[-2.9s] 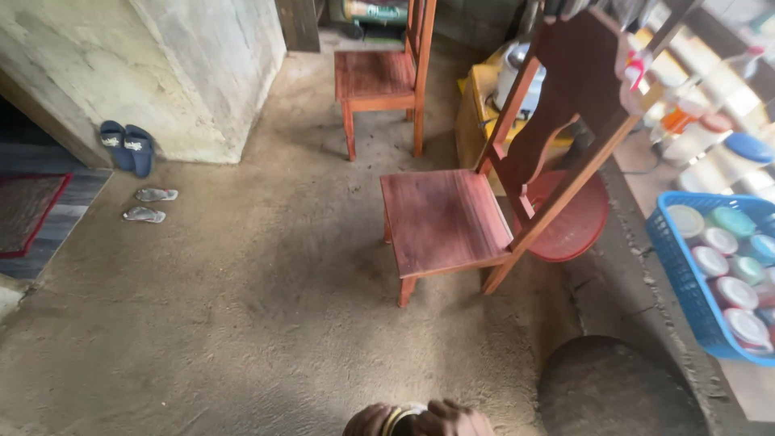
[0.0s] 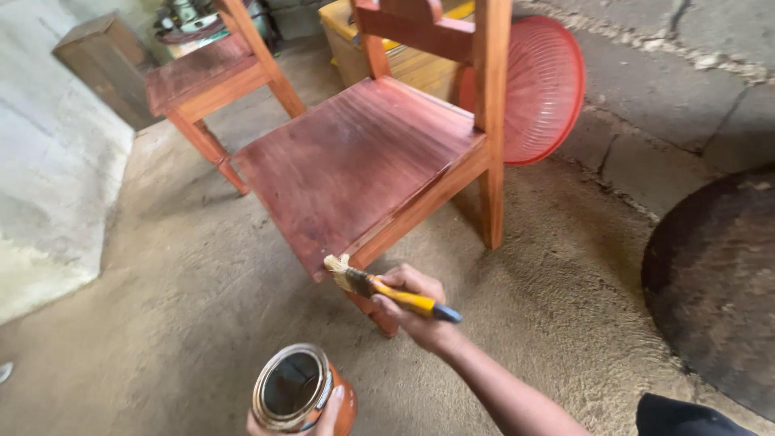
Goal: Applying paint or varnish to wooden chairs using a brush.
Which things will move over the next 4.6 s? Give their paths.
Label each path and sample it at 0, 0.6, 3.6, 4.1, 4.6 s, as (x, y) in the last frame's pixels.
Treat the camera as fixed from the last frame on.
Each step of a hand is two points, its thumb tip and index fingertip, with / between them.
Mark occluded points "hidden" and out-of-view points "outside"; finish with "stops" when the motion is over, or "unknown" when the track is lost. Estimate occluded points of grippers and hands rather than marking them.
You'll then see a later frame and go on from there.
orange varnish can: (303, 396) (304, 399) hidden hidden (320, 397)
yellow-handled paintbrush: (387, 292) (371, 317) (509, 183) (498, 191) (407, 300)
right hand: (384, 287)/(388, 277) (362, 313)/(368, 300) (496, 176)/(501, 177) (486, 191)/(492, 186) (396, 304)/(399, 292)

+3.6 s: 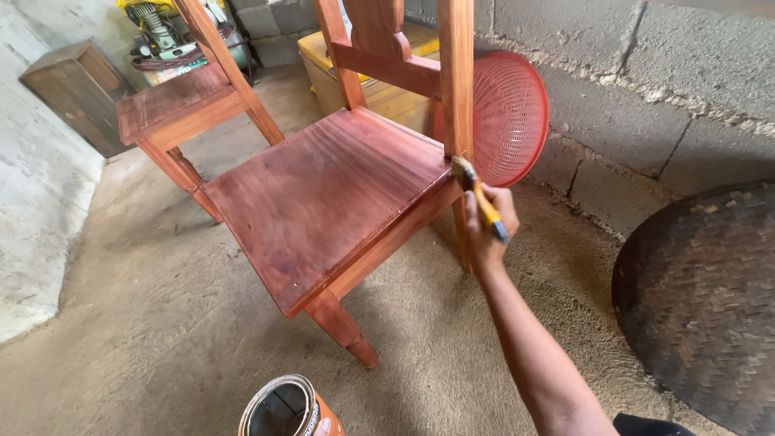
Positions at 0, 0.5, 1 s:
yellow-handled paintbrush: (481, 199) (471, 207) (382, 313)
right hand: (469, 193)/(474, 193) (460, 206)/(465, 201) (372, 316)/(375, 305)

